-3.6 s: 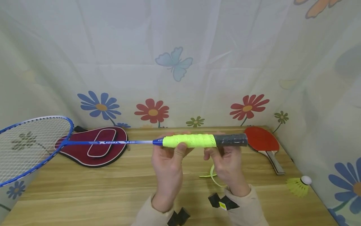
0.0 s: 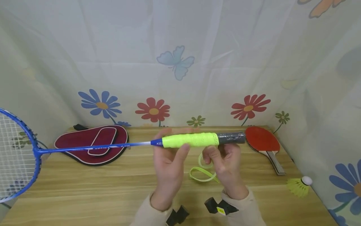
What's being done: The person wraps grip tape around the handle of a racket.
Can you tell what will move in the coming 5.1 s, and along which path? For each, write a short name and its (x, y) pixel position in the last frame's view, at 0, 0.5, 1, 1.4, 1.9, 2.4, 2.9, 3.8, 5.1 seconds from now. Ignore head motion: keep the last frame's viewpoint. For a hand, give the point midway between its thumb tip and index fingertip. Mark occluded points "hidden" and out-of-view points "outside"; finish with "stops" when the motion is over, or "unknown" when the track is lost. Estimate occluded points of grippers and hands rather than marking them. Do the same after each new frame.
blue badminton racket: (102, 147) (104, 145) (104, 142) (106, 139) (106, 140) (106, 137) (108, 138) (107, 137) (111, 134)

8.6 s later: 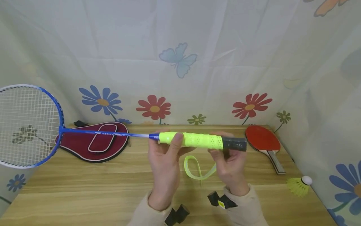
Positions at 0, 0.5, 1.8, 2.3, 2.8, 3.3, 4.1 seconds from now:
blue badminton racket: (107, 133) (105, 134) (107, 136) (106, 136) (109, 134) (108, 136) (114, 138)

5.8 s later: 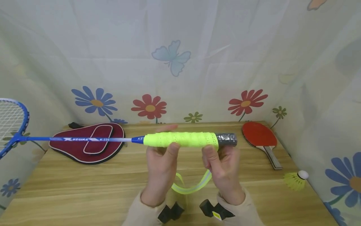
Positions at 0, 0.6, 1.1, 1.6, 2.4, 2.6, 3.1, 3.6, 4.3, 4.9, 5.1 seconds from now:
blue badminton racket: (86, 139) (87, 137) (92, 135) (88, 139) (96, 135) (96, 135) (99, 131) (104, 134) (99, 135) (102, 132) (98, 133)
right hand: (201, 146) (198, 145) (197, 142) (196, 141) (198, 141) (198, 136) (199, 140) (201, 141) (200, 142) (202, 140) (203, 137)

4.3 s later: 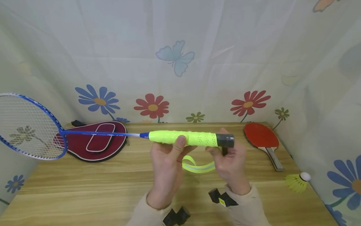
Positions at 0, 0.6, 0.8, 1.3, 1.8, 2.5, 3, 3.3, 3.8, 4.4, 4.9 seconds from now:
blue badminton racket: (103, 134) (106, 130) (103, 131) (99, 126) (99, 128) (96, 132) (93, 137) (93, 137) (100, 131) stops

